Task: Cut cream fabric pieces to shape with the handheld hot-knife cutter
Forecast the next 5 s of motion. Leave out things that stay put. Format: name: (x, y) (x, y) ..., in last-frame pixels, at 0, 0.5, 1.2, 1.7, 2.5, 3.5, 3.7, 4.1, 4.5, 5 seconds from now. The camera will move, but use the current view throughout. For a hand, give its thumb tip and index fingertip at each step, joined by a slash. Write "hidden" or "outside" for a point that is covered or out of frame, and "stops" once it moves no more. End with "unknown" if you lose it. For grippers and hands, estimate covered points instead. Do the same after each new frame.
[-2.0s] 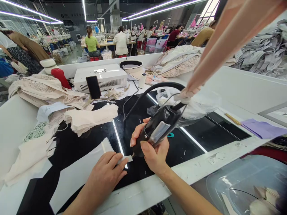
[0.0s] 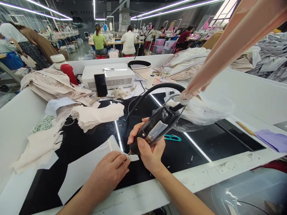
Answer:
black handheld hot-knife cutter: (155, 128) (163, 128) (166, 133) (170, 133) (163, 124) (156, 121) (156, 121) (157, 119) (151, 119) (152, 124)
cream fabric piece: (91, 167) (91, 167) (92, 167) (91, 167) (116, 164) (111, 169) stops
left hand: (128, 166)/(130, 161) (128, 166)/(130, 162) (127, 166)/(130, 162) (127, 166)/(129, 163) (112, 157)/(114, 164) (120, 160)/(125, 149) (118, 160)/(125, 148) stops
right hand: (137, 136)/(143, 124) (144, 135)/(150, 123) (145, 142)/(150, 128) (149, 141)/(155, 125) (143, 132)/(151, 126) (140, 132)/(144, 125) (139, 132)/(143, 126) (139, 129)/(144, 123) (135, 129)/(141, 124) (134, 135)/(140, 128)

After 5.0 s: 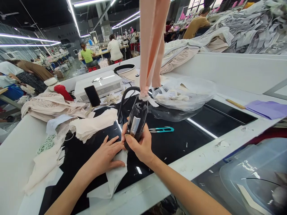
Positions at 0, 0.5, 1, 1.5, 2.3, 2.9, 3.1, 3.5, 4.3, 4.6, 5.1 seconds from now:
black handheld hot-knife cutter: (136, 121) (137, 125) (136, 126) (136, 127) (139, 128) (137, 125) (136, 125) (147, 127) (163, 137) (160, 134) (127, 114)
cream fabric piece: (115, 176) (114, 174) (113, 174) (113, 174) (116, 172) (115, 157) (114, 156) (120, 160) (115, 169) stops
left hand: (122, 164)/(128, 150) (121, 164)/(127, 145) (119, 162)/(126, 145) (119, 162)/(126, 145) (113, 164)/(117, 159) (120, 168)/(124, 161) (120, 167)/(125, 161) (107, 167)/(120, 166) (114, 154)/(123, 152) (115, 155)/(123, 152) (116, 156)/(123, 151)
right hand: (121, 135)/(128, 128) (122, 139)/(129, 131) (121, 141)/(127, 131) (122, 142)/(127, 133) (125, 144)/(128, 133) (122, 138)/(128, 129) (122, 137)/(127, 129) (133, 141)/(136, 125) (148, 152)/(145, 131) (147, 149)/(144, 128) (116, 123)/(120, 113)

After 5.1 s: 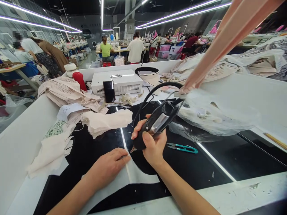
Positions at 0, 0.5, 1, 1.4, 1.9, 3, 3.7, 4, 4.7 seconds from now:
black handheld hot-knife cutter: (157, 122) (153, 124) (159, 128) (158, 128) (162, 131) (195, 153) (164, 137) (182, 143) (188, 150)
cream fabric piece: (122, 176) (122, 176) (121, 177) (119, 177) (119, 177) (129, 173) (128, 174) (129, 172) (109, 166)
left hand: (123, 161)/(131, 158) (123, 162)/(131, 158) (122, 162)/(129, 160) (121, 162)/(128, 161) (121, 162)/(128, 161) (124, 169)/(133, 170) (125, 170)/(133, 169) (126, 170)/(133, 171) (130, 177)/(138, 173)
right hand: (141, 130)/(146, 119) (138, 131)/(143, 123) (143, 136)/(148, 124) (143, 138)/(147, 127) (145, 140)/(150, 128) (174, 164)/(177, 142) (146, 146)/(152, 134) (163, 155)/(167, 136) (169, 161)/(172, 141)

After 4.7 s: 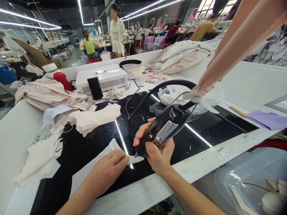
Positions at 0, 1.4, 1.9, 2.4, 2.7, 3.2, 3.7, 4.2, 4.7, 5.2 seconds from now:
black handheld hot-knife cutter: (164, 129) (146, 122) (177, 99) stops
cream fabric piece: (101, 159) (95, 162) (122, 155) (111, 140) (99, 114) stops
cream fabric piece: hidden hidden hidden hidden hidden hidden (54, 149) (55, 149) (85, 155) (107, 156)
left hand: (123, 164)/(130, 160) (125, 160)/(131, 153) (124, 146)/(123, 148) (110, 118)/(113, 115) (87, 105)/(91, 101) (89, 113)/(88, 113) (61, 131)/(57, 130) (48, 145)/(51, 149) (81, 151)/(86, 152) (103, 149)/(107, 144)
right hand: (145, 140)/(150, 124) (131, 131)/(136, 120) unknown

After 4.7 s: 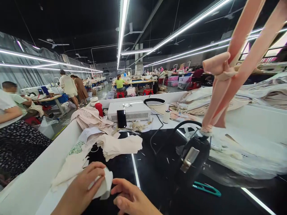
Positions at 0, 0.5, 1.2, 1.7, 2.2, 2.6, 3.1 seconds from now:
cream fabric piece: (104, 182) (124, 193) (126, 198) (126, 201) (122, 195) (129, 181) (126, 182)
left hand: (102, 176)/(105, 178) (122, 181)/(124, 179) (127, 180)/(124, 191) (126, 176)/(121, 190) (120, 167)/(120, 176) (139, 200)/(130, 187) (130, 202)/(131, 192)
right hand: (116, 202)/(109, 184) (130, 180)/(127, 185) (136, 191)/(134, 167) unknown

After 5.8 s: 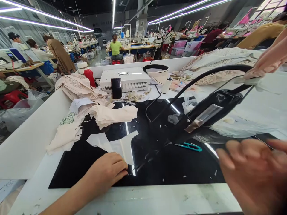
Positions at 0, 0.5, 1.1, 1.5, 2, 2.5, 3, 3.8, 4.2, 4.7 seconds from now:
black handheld hot-knife cutter: (206, 116) (215, 117) (181, 140) (176, 139) (178, 140) (177, 140) (180, 138) (176, 138) (174, 139) (172, 143)
cream fabric piece: (116, 146) (115, 145) (119, 145) (120, 146) (120, 146) (120, 146) (121, 146) (120, 146) (120, 146) (121, 150)
left hand: (128, 171)/(126, 172) (131, 162)/(130, 168) (133, 162)/(134, 166) (133, 162)/(133, 166) (129, 165)/(133, 161) (129, 165)/(132, 161) (128, 166)/(132, 161) (128, 166)/(133, 162) (129, 166)/(133, 162) (131, 174)/(134, 171)

